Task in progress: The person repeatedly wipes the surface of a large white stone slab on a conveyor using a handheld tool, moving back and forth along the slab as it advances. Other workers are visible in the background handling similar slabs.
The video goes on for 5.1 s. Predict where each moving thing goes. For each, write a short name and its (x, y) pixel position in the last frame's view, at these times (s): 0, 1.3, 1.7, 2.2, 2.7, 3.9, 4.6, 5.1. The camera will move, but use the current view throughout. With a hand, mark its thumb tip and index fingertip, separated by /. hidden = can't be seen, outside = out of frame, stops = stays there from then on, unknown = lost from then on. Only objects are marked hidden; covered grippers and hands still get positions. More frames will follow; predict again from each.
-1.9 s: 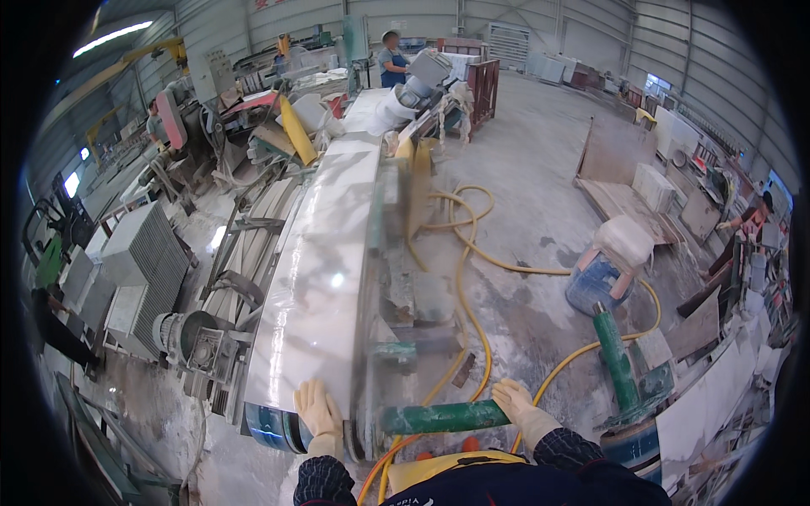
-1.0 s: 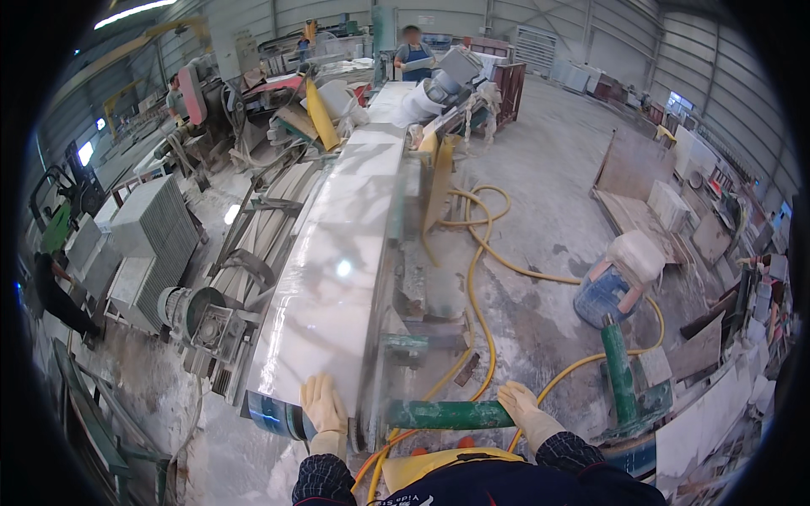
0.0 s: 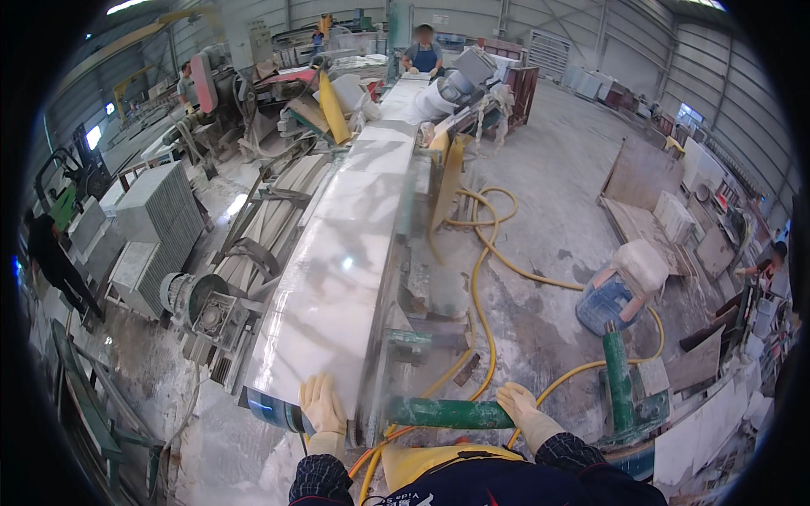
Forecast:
white marble tile with grey veins: (315, 344) (315, 349) (314, 353) (312, 364) (305, 364) (339, 366) (604, 456) (618, 493)
left hand: (335, 393)/(330, 379) (331, 403)/(328, 390) (331, 407)/(327, 393) (330, 411)/(326, 399) (335, 417)/(331, 400) (309, 411)/(315, 405) (570, 427)/(564, 418) (602, 458)/(596, 463)
right hand: (509, 390)/(507, 384) (508, 390)/(506, 384) (507, 390)/(506, 384) (496, 384)/(492, 379) (370, 360)/(367, 354) (373, 405)/(372, 392) (575, 500)/(581, 484) outside

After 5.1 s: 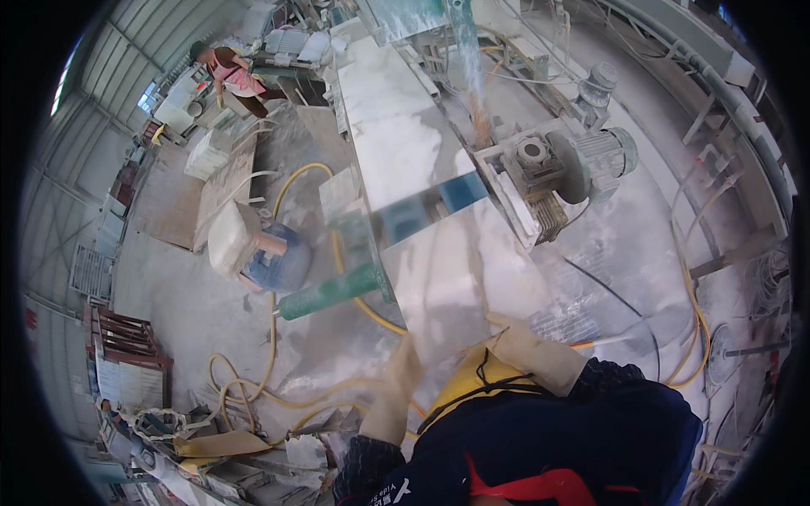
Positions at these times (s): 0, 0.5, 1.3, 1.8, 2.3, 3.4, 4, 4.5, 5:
white marble tile with grey veins: (461, 278) (443, 235) (437, 221) (429, 212) (389, 229) (342, 389) stops
left hand: (410, 331)/(420, 324) (400, 308)/(404, 303) (392, 291)/(394, 288) (367, 327)/(368, 321) (337, 473)/(338, 467) outside outside stops
right hand: (491, 323)/(477, 330) (470, 295)/(461, 293) (462, 288)/(456, 286) (461, 294)/(459, 278) (465, 262)/(454, 260) (447, 322)/(445, 315) (392, 354)/(389, 350) (419, 342)/(420, 337) (410, 353)/(412, 349)

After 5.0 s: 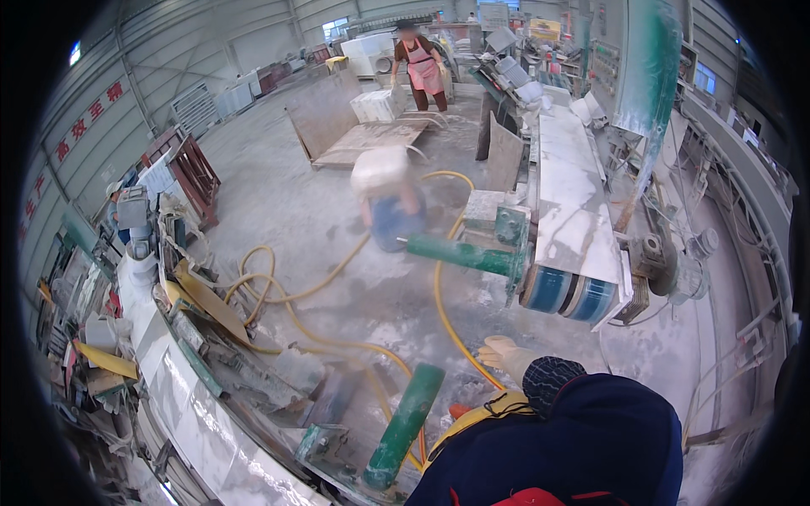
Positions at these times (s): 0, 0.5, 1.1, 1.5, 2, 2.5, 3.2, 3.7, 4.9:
right hand: (484, 339)/(484, 339) (477, 347)/(477, 348) (479, 347)/(479, 348) (468, 356)/(468, 354) (467, 355)/(467, 356) (465, 357)/(465, 359) (471, 354)/(469, 355) stops

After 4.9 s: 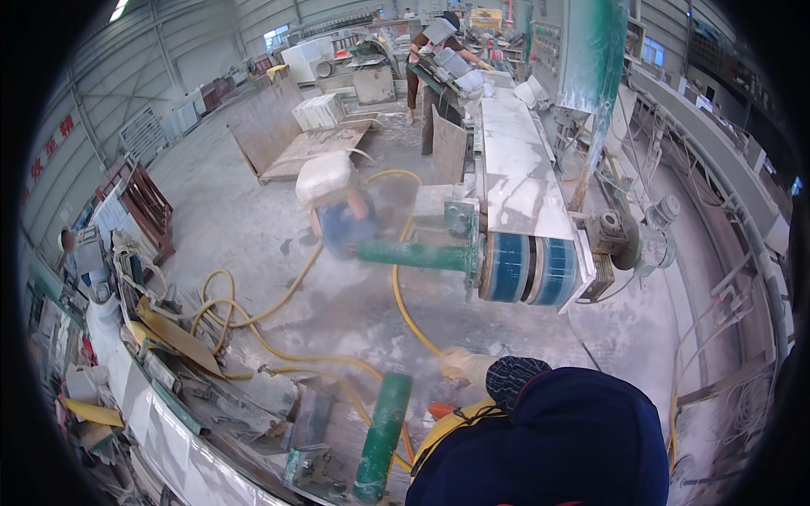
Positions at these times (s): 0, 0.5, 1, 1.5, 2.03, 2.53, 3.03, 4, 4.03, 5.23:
white marble tile with grey patches: (240, 492) (240, 492) (240, 492) (240, 492) outside hidden hidden (532, 286) (538, 282) (537, 241)
left hand: outside outside outside outside outside outside outside (477, 339)/(472, 325) (481, 333)/(478, 320) (481, 281)/(480, 272)
right hand: (440, 358)/(438, 360) (435, 360)/(436, 363) (433, 360)/(432, 363) (434, 361)/(433, 363) (449, 351)/(449, 350) (438, 344)/(438, 344) (428, 357)/(423, 356) (525, 342)/(511, 339) (531, 337)/(516, 334) (528, 300)/(526, 296)

